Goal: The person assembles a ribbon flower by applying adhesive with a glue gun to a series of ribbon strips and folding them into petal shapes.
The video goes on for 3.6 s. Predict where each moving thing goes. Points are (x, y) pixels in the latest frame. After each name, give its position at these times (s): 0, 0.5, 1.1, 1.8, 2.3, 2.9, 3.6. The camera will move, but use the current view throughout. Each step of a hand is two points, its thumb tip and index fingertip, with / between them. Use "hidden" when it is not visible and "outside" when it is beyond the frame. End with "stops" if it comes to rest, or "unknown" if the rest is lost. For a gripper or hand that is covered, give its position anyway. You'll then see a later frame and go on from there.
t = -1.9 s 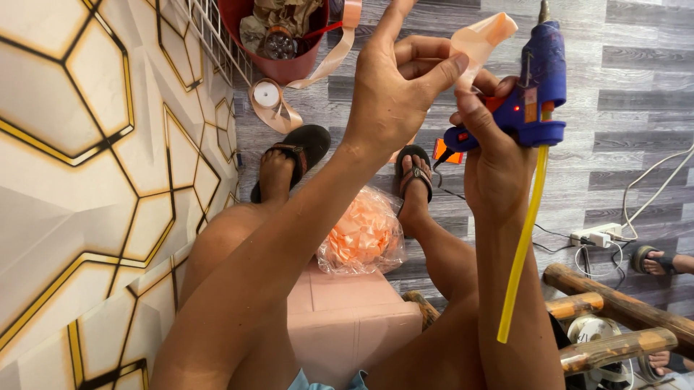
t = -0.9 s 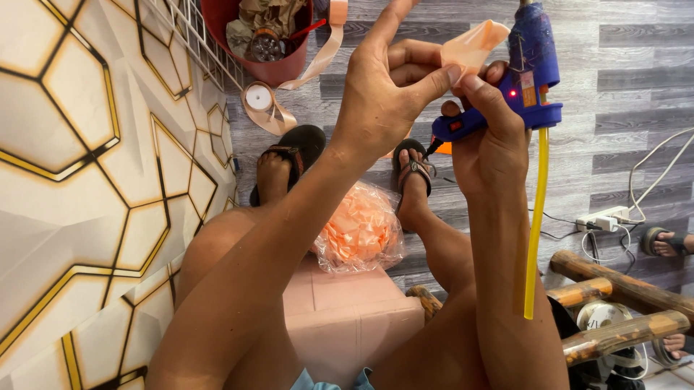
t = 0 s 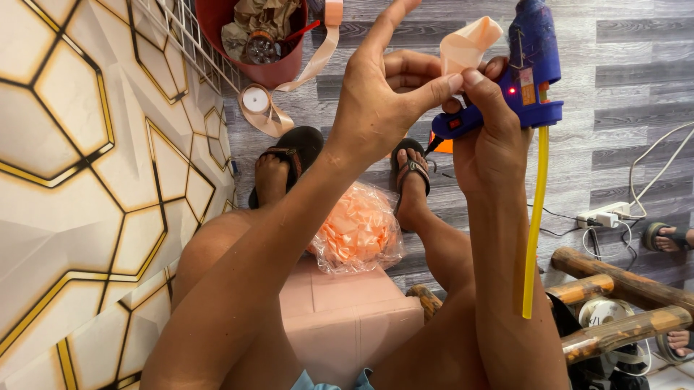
blue hot glue gun: (529, 81) (527, 81) (530, 78) (540, 78) (545, 101) (612, 293) (544, 100)
left hand: (464, 81)/(422, 2) (463, 84)/(423, 0) (444, 83)/(409, 1) (379, 211)/(379, 201) (331, 155)/(334, 159) (350, 148)/(346, 150) (339, 104)/(332, 110)
right hand: (470, 72)/(491, 70) (469, 74)/(487, 74) (479, 65)/(489, 65) (516, 53)/(513, 65) (541, 67)/(543, 73) (386, 145)/(392, 143) (496, 86)/(498, 80)

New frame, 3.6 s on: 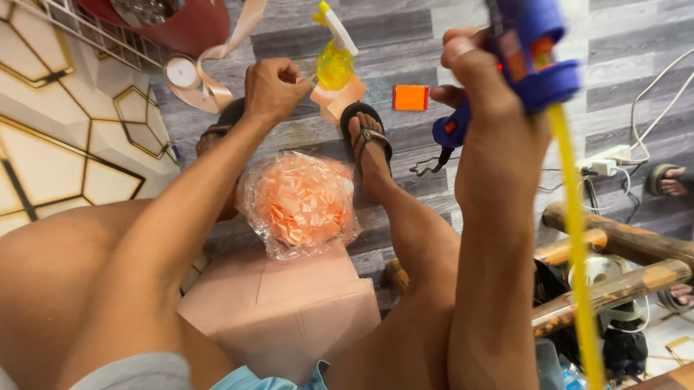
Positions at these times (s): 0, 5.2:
blue hot glue gun: (518, 60) (426, 53)
peach ribbon strip: (306, 79) outside
left hand: (308, 81)/(301, 89) outside
right hand: (457, 48)/(463, 40) (381, 72)/(391, 64)

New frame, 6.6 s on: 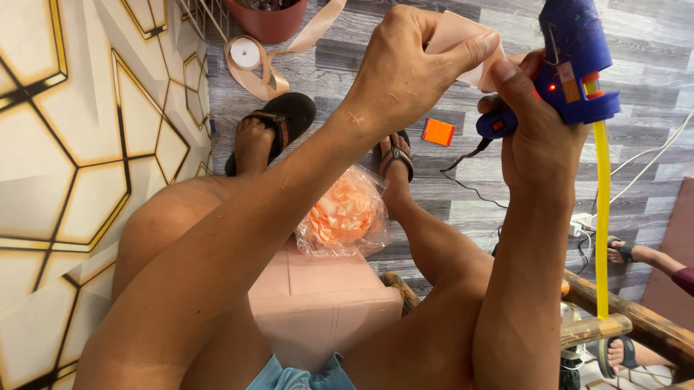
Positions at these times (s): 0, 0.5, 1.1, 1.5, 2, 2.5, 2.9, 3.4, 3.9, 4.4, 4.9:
blue hot glue gun: (570, 74) (573, 77) (563, 82) (564, 79) (546, 73) (536, 93) (524, 117) (528, 108) (520, 95) stops
peach ribbon strip: (470, 46) (467, 51) (466, 46) (463, 45) (463, 52) (436, 21) outside outside outside outside outside
left hand: (498, 38)/(437, 74) (504, 51)/(443, 74) (500, 53)/(493, 80) (484, 60)/(448, 74) (487, 63)/(469, 70) (450, 27)/(437, 47) outside/(429, 4) outside outside outside outside/(474, 6)
right hand: (498, 61)/(523, 76) (498, 61)/(525, 83) (487, 77)/(516, 90) (494, 70)/(516, 78) (473, 76)/(492, 97) (504, 77)/(509, 77) (492, 96)/(499, 117) (487, 95)/(502, 122) (486, 79)/(506, 122) (486, 74)/(494, 117) (483, 76)/(492, 116)

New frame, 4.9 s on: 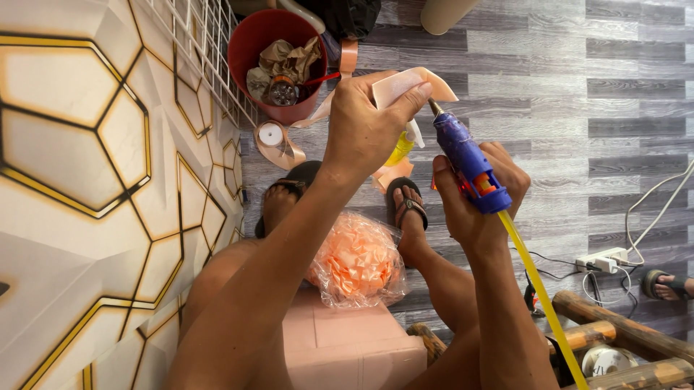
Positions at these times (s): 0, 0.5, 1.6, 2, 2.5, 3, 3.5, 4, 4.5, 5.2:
blue hot glue gun: (472, 165) (467, 166) (527, 131) (527, 132) (522, 132) stops
peach ribbon strip: (414, 82) (414, 82) (439, 114) (437, 119) (439, 124) (435, 120) (434, 124) (430, 121) (433, 118) (440, 118)
left hand: (429, 86)/(420, 109) (429, 85)/(419, 107) (451, 117)/(445, 116) (451, 126)/(447, 125) (457, 130)/(453, 138) (451, 123)/(448, 132) (452, 126)/(449, 136) (452, 141)/(443, 141) (454, 137)/(433, 147) (439, 108)/(440, 123)
right hand: (440, 156)/(456, 185) (437, 157)/(448, 187) (489, 127)/(493, 133) (479, 130)/(493, 138) (471, 135)/(484, 135) (466, 132)/(483, 134) (461, 135)/(480, 145) (457, 136)/(478, 146) (462, 133)/(480, 140) (464, 137)/(483, 140)

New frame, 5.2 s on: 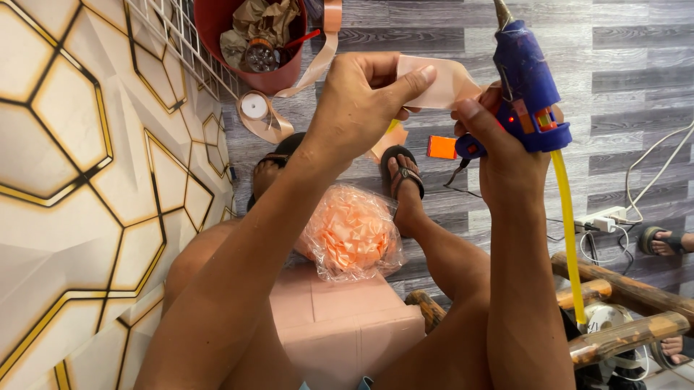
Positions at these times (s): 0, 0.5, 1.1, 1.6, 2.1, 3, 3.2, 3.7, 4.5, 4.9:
blue hot glue gun: (527, 97) (535, 97) (468, 148) (470, 141) (466, 142) (461, 144) (449, 129) (551, 92) (556, 97) (553, 98)
peach ribbon strip: (437, 82) (440, 77) (419, 40) (425, 48) (420, 48) (419, 51) (425, 50) (444, 73) (463, 78) (458, 78)
left hand: (435, 70)/(437, 88) (421, 60)/(421, 72) (390, 30)/(395, 38) (401, 39)/(406, 47) (399, 39)/(403, 48) (400, 42)/(406, 51) (398, 41)/(404, 50) (419, 61)/(424, 69) (444, 90)/(437, 78) (443, 89)/(434, 74)
right hand: (464, 103)/(485, 106) (483, 96)/(496, 96) (429, 148)/(460, 174) (433, 139)/(468, 174) (430, 138)/(461, 171) (426, 139)/(455, 167) (421, 131)/(446, 162) (479, 93)/(506, 95) (478, 91)/(508, 99) (475, 92)/(507, 100)

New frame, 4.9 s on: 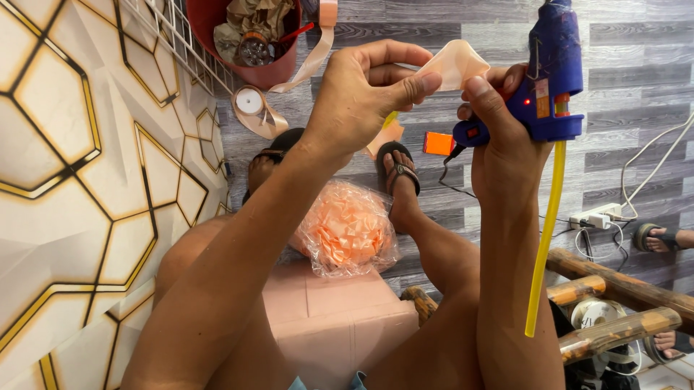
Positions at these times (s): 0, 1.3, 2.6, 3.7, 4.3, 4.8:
blue hot glue gun: (550, 87) (481, 122) (456, 123) (457, 123) (496, 91) (517, 93)
peach ribbon strip: (454, 67) (406, 32) (415, 28) (419, 32) (440, 34) (455, 43)
left hand: (439, 77)/(430, 63) (394, 39)/outside (404, 38)/outside (409, 42)/outside (426, 53)/(412, 14) (440, 64)/(428, 25)
right hand: (472, 81)/(503, 89) (443, 114)/(462, 136) (423, 123)/(455, 153) (423, 123)/(453, 150) (430, 99)/(452, 101) (442, 89)/(470, 96)

